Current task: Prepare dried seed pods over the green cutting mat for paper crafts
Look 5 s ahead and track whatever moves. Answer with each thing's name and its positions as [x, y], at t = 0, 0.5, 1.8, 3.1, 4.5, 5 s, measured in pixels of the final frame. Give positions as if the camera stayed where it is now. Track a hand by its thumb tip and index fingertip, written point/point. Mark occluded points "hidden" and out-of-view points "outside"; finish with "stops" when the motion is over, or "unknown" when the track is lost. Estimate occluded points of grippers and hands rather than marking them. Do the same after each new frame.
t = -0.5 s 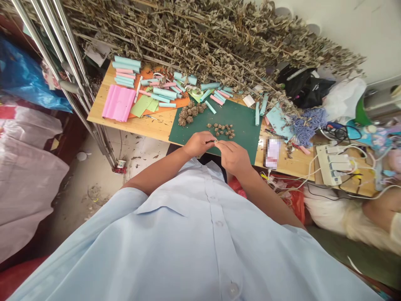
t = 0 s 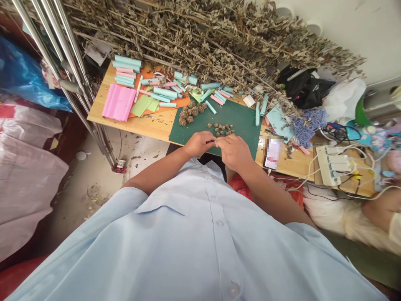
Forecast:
small brown dried seed pod: hidden hidden [229, 136] [217, 144] [218, 141] hidden
right hand: [223, 147]/[216, 149] [229, 143]/[221, 142] [229, 139]/[228, 136] [220, 141]/[216, 143] [221, 141]/[217, 139] [219, 140]/[214, 136]

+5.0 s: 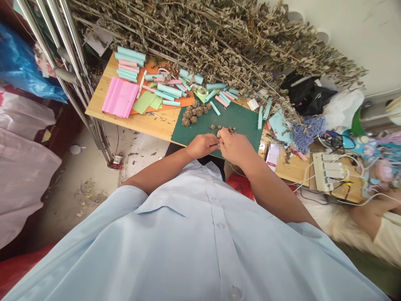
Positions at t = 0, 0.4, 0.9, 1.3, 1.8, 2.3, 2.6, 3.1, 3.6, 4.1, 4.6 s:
right hand: [222, 142]/[218, 138] [224, 145]/[219, 140] [223, 144]/[220, 139] [222, 145]/[217, 141] [227, 145]/[225, 139] [224, 145]/[219, 146] [225, 145]/[220, 143] [223, 145]/[225, 137] [224, 148]/[220, 144] [225, 147]/[219, 147] [226, 145]/[222, 144]

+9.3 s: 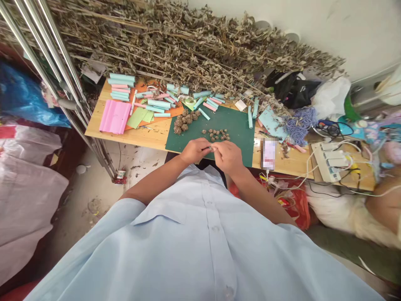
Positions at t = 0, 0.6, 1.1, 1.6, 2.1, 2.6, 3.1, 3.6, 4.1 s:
small brown dried seed pod: hidden [216, 137] [214, 148] [213, 150] [212, 149] [215, 147] hidden hidden hidden
right hand: [217, 148]/[211, 147] [218, 139]/[214, 138] [216, 148]/[215, 148] [215, 149]/[211, 150] [217, 149]/[213, 150] [217, 147]/[213, 147] [217, 148]/[213, 146] stops

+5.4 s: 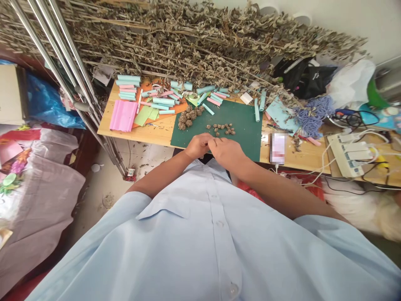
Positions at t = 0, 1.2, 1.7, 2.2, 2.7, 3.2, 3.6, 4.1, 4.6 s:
right hand: [216, 148]/[213, 147] [215, 140]/[215, 141] [218, 139]/[219, 139] [215, 145]/[214, 137] [214, 144]/[215, 141] stops

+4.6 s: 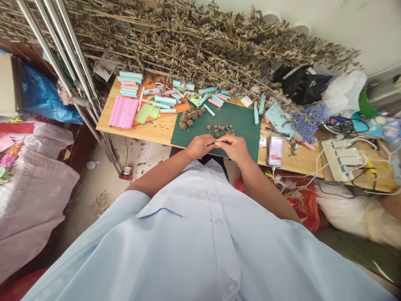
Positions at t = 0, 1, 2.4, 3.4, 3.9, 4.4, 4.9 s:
right hand: [216, 143]/[216, 142] [222, 148]/[215, 146] [215, 154]/[217, 155] [219, 142]/[220, 144] [221, 141]/[219, 143] [221, 142]/[219, 144] [222, 142]/[218, 138]

